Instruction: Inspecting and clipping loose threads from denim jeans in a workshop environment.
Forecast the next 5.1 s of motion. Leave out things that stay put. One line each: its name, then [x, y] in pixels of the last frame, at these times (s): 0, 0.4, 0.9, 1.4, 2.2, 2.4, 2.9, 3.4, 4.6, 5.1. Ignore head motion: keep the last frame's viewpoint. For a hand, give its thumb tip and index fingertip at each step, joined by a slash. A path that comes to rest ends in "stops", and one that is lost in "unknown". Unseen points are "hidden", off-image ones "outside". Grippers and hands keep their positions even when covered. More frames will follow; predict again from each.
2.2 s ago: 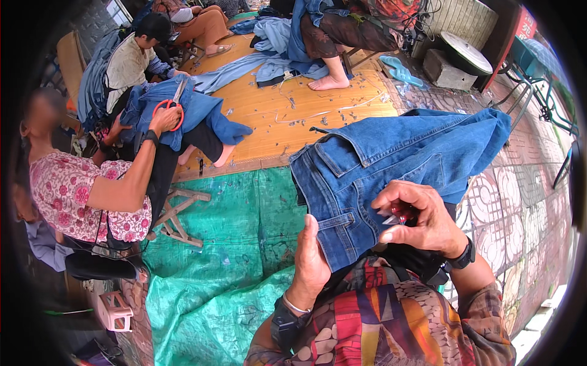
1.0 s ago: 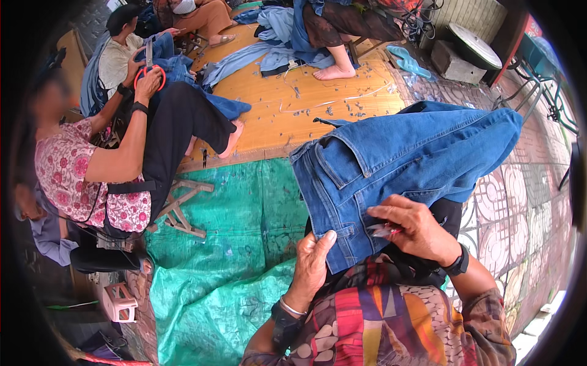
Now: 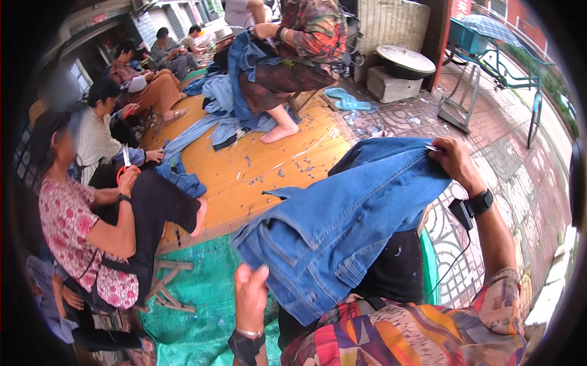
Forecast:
blue denim jeans: [344, 215] [356, 234] [354, 239] [343, 242] [338, 232] [339, 232] [342, 231] [338, 232] [345, 227] [345, 227]
small red thread snips: [435, 149] [446, 172] [458, 200] [447, 196] [289, 295] [290, 294] [291, 286] [290, 297] [299, 289] [299, 291]
left hand: [268, 274]/[264, 265] [296, 322]/[295, 313] [286, 309]/[284, 301] [282, 305]/[281, 290] [291, 305]/[281, 298] [292, 304]/[282, 298] [292, 304]/[285, 298] [290, 302]/[284, 298] [294, 296]/[288, 287] [295, 297]/[289, 288]
right hand: [436, 155]/[437, 148] [449, 218]/[450, 215] [453, 203]/[453, 194] [438, 205]/[440, 187] [303, 296]/[292, 288] [303, 294]/[293, 288] [302, 293]/[293, 284] [304, 298]/[290, 293] [308, 295]/[298, 284] [308, 296]/[299, 285]

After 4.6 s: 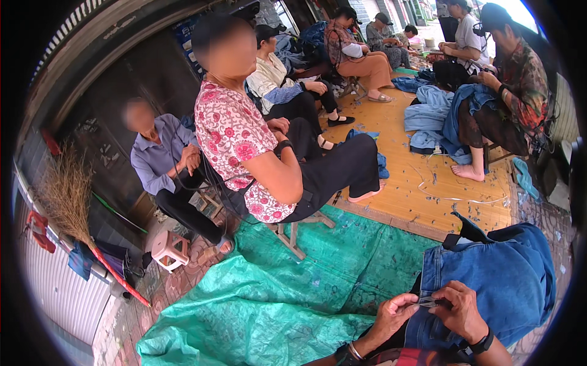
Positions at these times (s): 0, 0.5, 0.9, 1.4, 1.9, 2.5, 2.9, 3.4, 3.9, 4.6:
left hand: [416, 307]/[417, 297] [416, 308]/[417, 299] [406, 308]/[407, 303] [405, 306]/[406, 300] [406, 304]/[407, 297] [406, 303]/[406, 300] [404, 304]/[405, 301] [406, 303]/[406, 301] [406, 301]/[407, 301] [411, 297]/[413, 298]

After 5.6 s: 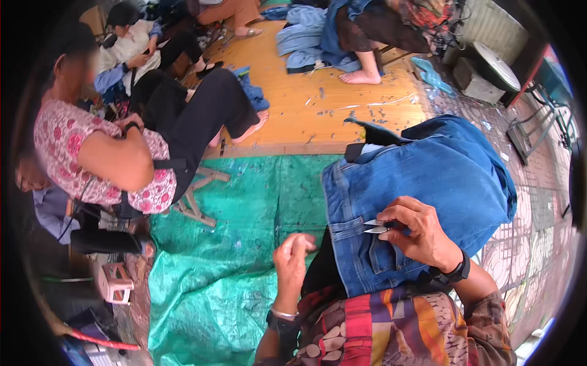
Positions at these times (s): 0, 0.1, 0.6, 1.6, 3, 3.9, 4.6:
blue denim jeans: [422, 183] [422, 183] [438, 197] [430, 163] outside outside outside
small red thread snips: [382, 226] [415, 217] hidden hidden [518, 146] hidden hidden
left hand: [306, 237]/[313, 240] [311, 238]/[314, 232] [346, 246]/[321, 213] [324, 225]/[328, 225] unknown
right hand: [385, 236]/[386, 221] [406, 231]/[414, 207] [505, 197]/[517, 194] [401, 206]/[400, 164] [505, 147]/[501, 131] [463, 207]/[440, 108] [499, 51]/[490, 47]

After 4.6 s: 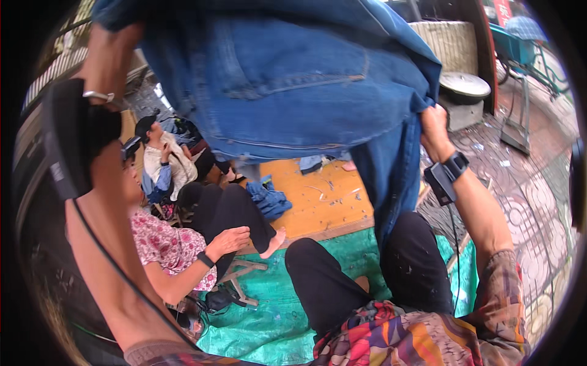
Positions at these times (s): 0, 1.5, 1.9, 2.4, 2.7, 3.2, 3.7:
blue denim jeans: [303, 91] [446, 205] stops
small red thread snips: hidden [481, 149] [473, 170] hidden hidden hidden hidden
large black scissors: hidden [448, 290] [448, 290] [442, 294] [454, 293] [451, 186] [444, 190]
left hand: outside [441, 218]/[439, 180] [438, 237]/[439, 199] [439, 236]/[439, 198] [441, 237]/[441, 200] [427, 204]/[421, 181] [381, 218]/[367, 190]
right hand: [414, 93]/[410, 93] [476, 150]/[481, 137] [468, 173]/[473, 166] [436, 300]/[444, 297] [455, 290]/[461, 289] [452, 180]/[462, 178] [455, 192]/[463, 176]

